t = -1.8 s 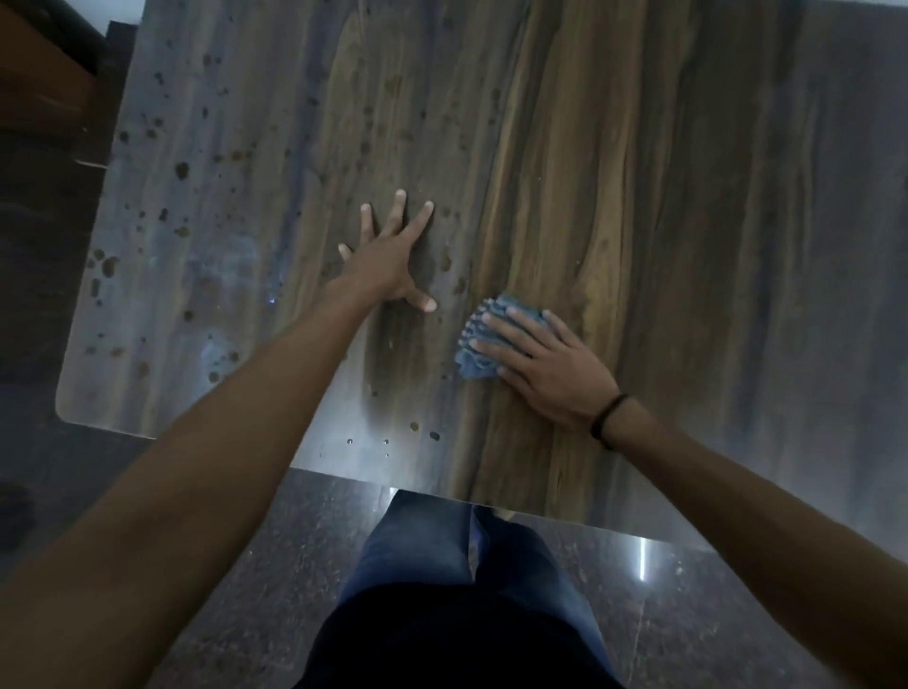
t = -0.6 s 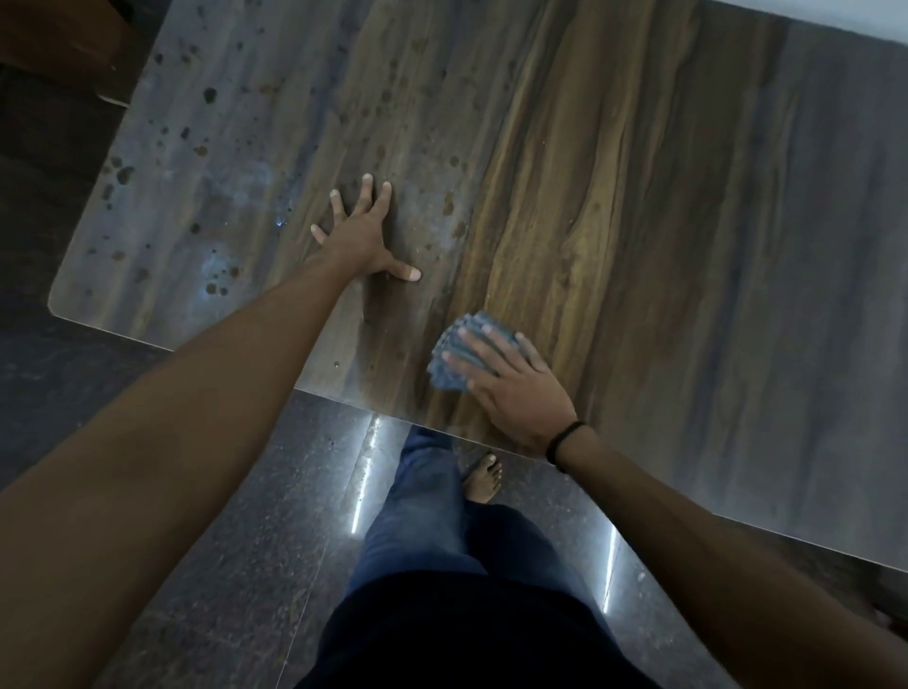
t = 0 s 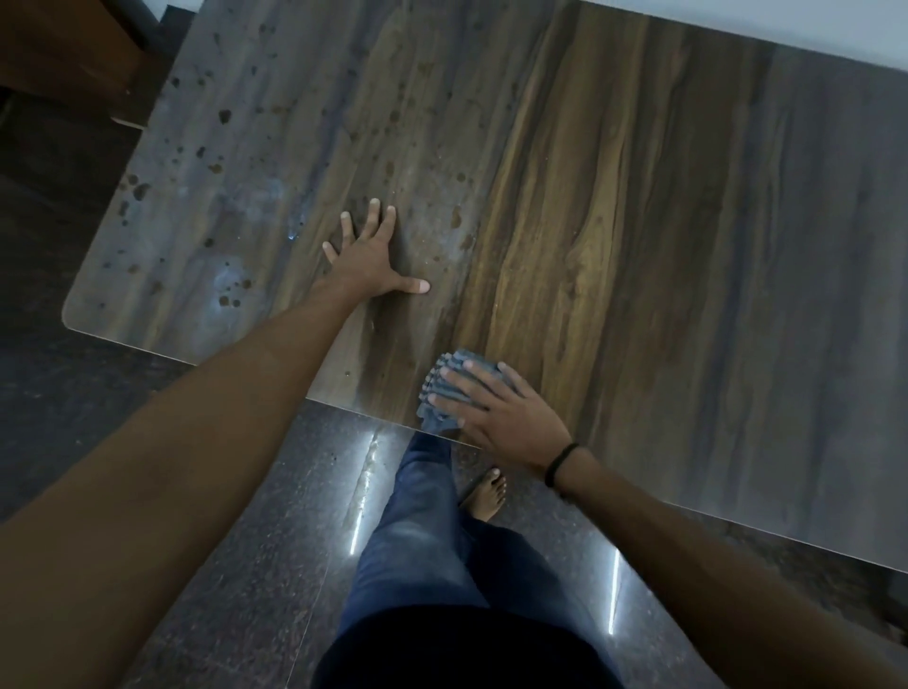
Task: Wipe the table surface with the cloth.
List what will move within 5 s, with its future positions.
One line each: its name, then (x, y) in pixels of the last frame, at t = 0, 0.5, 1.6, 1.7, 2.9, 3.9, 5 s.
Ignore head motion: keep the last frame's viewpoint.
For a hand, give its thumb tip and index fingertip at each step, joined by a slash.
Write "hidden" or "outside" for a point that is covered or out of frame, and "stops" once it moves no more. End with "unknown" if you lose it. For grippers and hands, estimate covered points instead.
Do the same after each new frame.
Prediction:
blue checkered cloth: (457, 391) (453, 338) (414, 366) (416, 384) (452, 233) (507, 90) (501, 49)
left hand: (429, 293)/(389, 210) (407, 279)/(371, 193) (405, 279)/(369, 194) (403, 279)/(369, 195) (407, 246)/(377, 155) (415, 172)/(407, 85) (421, 153)/(430, 62)
right hand: (465, 417)/(437, 388) (452, 360)/(433, 334) (418, 399)/(390, 366) (421, 419)/(389, 392) (455, 264)/(437, 231) (497, 114)/(493, 84) (499, 71)/(492, 43)

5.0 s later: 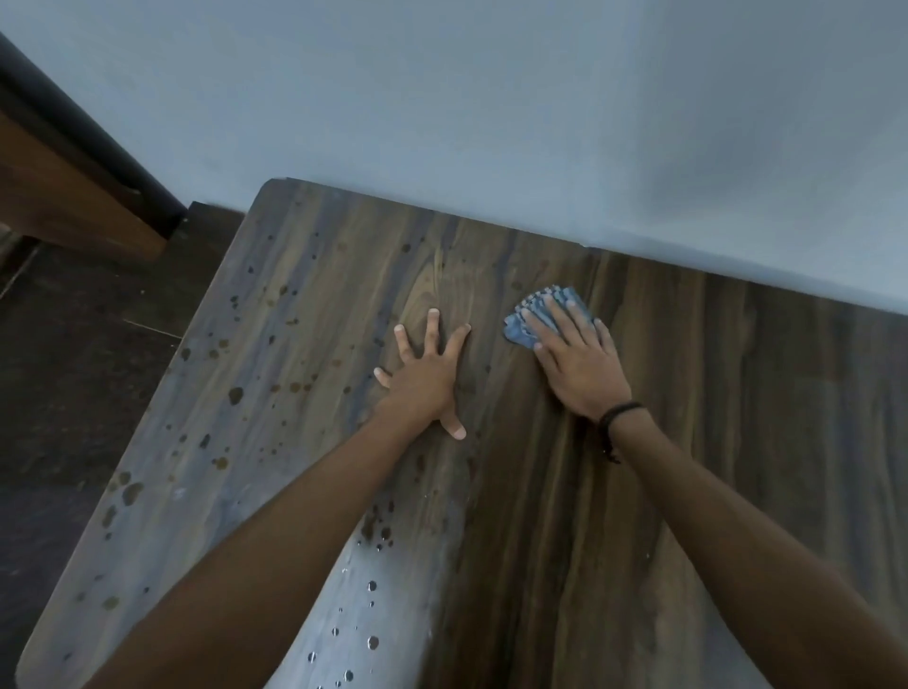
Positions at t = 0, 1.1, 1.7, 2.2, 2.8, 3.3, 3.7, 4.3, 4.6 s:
blue checkered cloth: (545, 318) (523, 345) (518, 283) (494, 305) (512, 319) (495, 300) (486, 255) (489, 233) (487, 281)
left hand: (456, 440)/(465, 328) (452, 437)/(445, 322) (414, 450)/(410, 337) (415, 448)/(410, 336) (417, 448)/(409, 335) (383, 371)/(381, 266) (380, 376)/(389, 276) stops
right hand: (543, 343)/(533, 309) (513, 373)/(511, 333) (509, 307)/(506, 272) (492, 330)/(481, 297) (500, 340)/(502, 305) (477, 322)/(481, 286) (469, 275)/(475, 241) (477, 250)/(481, 218) (473, 304)/(476, 271)

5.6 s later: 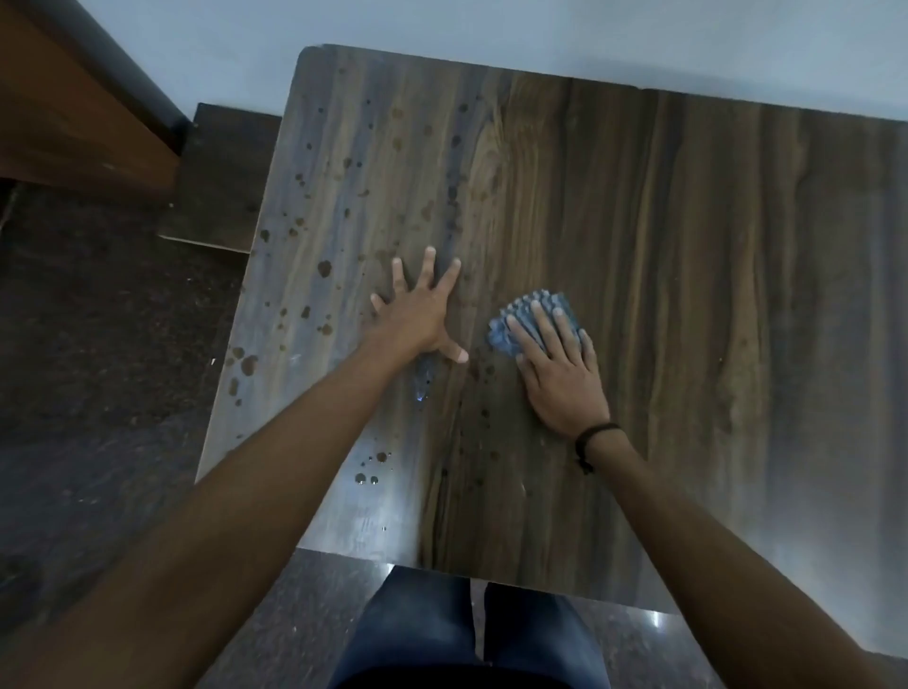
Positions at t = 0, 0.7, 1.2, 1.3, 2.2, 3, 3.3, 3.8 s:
blue checkered cloth: (531, 325) (527, 419) (550, 423) (559, 413) (525, 533) (544, 486) (560, 536) (512, 518)
left hand: (462, 364)/(453, 262) (460, 451)/(455, 343) (459, 474)/(445, 369) (458, 476)/(446, 369) (456, 503)/(431, 397) (453, 521)/(429, 421) (452, 523)/(430, 421) (433, 515)/(408, 410)
right hand: (525, 356)/(519, 316) (525, 451)/(515, 411) (550, 453)/(540, 414) (545, 441)/(545, 399) (532, 564)/(511, 528) (527, 515)/(525, 471) (546, 571)/(539, 520) (513, 547)/(494, 511)

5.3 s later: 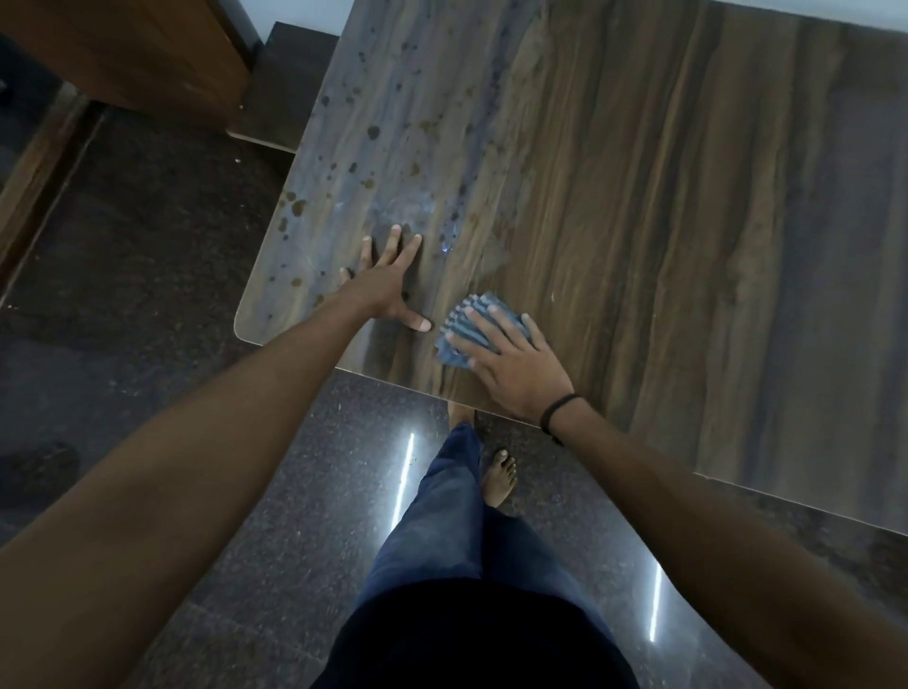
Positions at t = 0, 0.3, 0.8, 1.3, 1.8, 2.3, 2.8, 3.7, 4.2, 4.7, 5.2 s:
blue checkered cloth: (477, 330) (478, 314) (490, 263) (524, 216) (518, 203) (504, 204) (519, 129) (558, 29) (538, 12) outside (523, 32)
left hand: (425, 335)/(416, 239) (432, 317)/(420, 224) (435, 285)/(433, 192) (432, 286)/(431, 194) (445, 268)/(439, 176) (449, 251)/(444, 165) (448, 163)/(446, 78) (463, 138)/(474, 49) stops
right hand: (478, 362)/(457, 328) (474, 345)/(459, 306) (488, 293)/(475, 254) (508, 239)/(513, 205) (502, 228)/(506, 193) (497, 234)/(491, 200) (517, 154)/(510, 124) (543, 52)/(545, 22) (528, 36)/(528, 6) (547, 7)/outside (513, 59)/(510, 29)

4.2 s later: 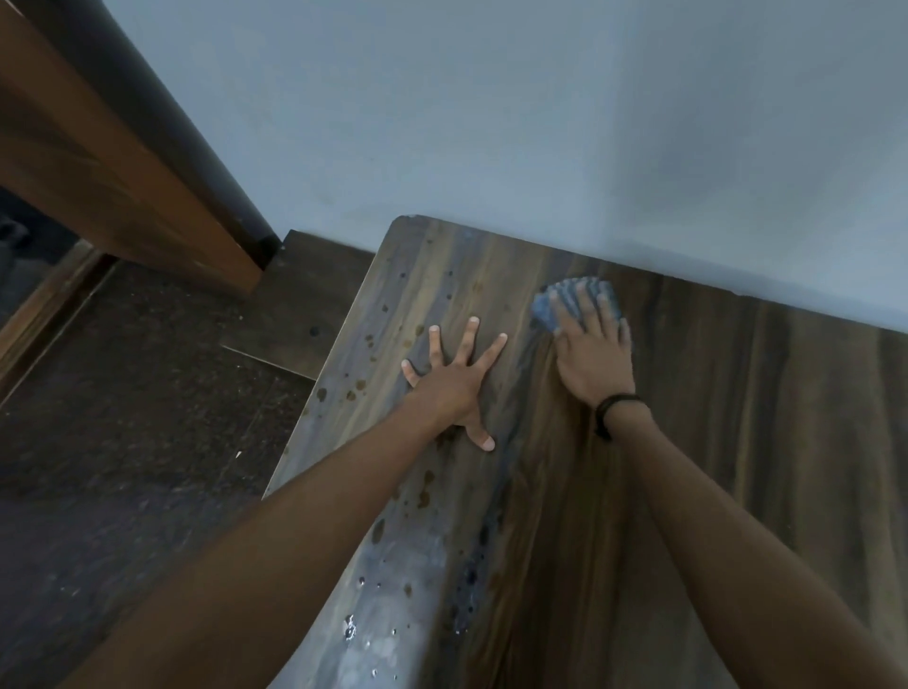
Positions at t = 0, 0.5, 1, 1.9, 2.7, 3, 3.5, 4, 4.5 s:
blue checkered cloth: (575, 305) (591, 279) (559, 331) (553, 426) (528, 456) (503, 499) (528, 474) (483, 535) (488, 570)
left hand: (485, 452)/(501, 339) (485, 449)/(503, 336) (485, 449)/(497, 335) (456, 484)/(469, 369) (421, 535)/(454, 414) (420, 534)/(454, 412) (419, 534)/(453, 414) (419, 535)/(453, 415) (396, 561)/(432, 441)
right hand: (564, 330)/(563, 295) (585, 298)/(583, 266) (547, 359)/(543, 322) (542, 456)/(542, 413) (512, 483)/(523, 437) (497, 534)/(496, 485) (509, 504)/(516, 456) (468, 577)/(470, 521) (480, 614)/(479, 556)

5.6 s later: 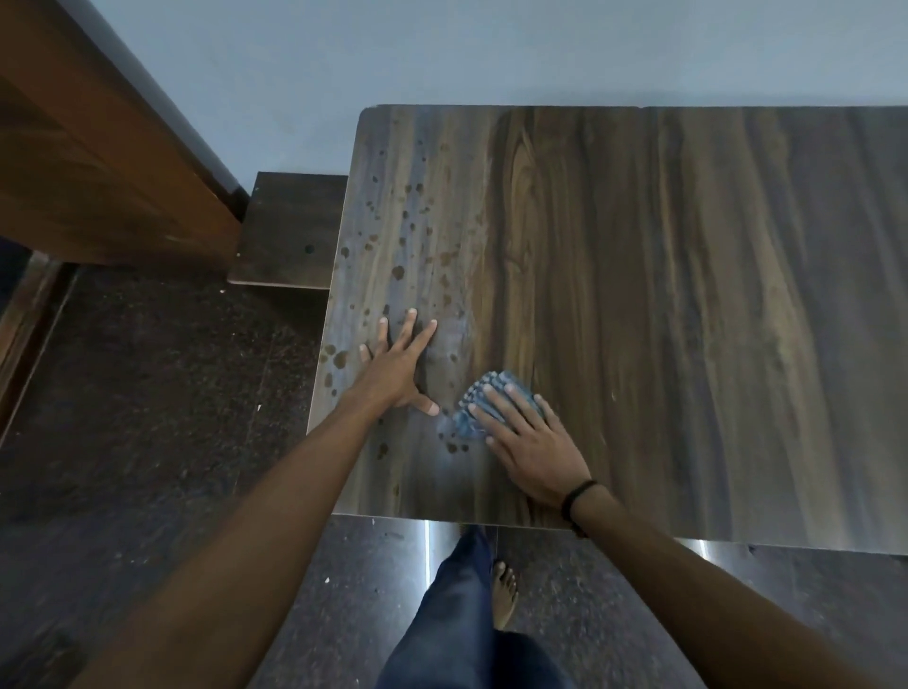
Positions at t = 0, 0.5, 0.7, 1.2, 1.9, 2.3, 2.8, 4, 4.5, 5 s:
blue checkered cloth: (494, 406) (503, 422) (482, 473) (494, 441) (486, 430) (554, 455) (463, 475) (462, 330) (478, 284) (458, 264)
left hand: (434, 417)/(430, 321) (423, 451)/(414, 356) (422, 454)/(415, 357) (420, 453)/(413, 356) (419, 451)/(413, 355) (419, 453)/(413, 357) (399, 436)/(399, 338) (393, 408)/(391, 316) stops
right hand: (496, 437)/(480, 401) (504, 449)/(492, 412) (489, 509)/(468, 472) (498, 471)/(483, 435) (487, 458)/(477, 419) (536, 482)/(543, 441) (462, 513)/(453, 469) (463, 354)/(451, 323) (474, 307)/(470, 277) (457, 289)/(449, 260)

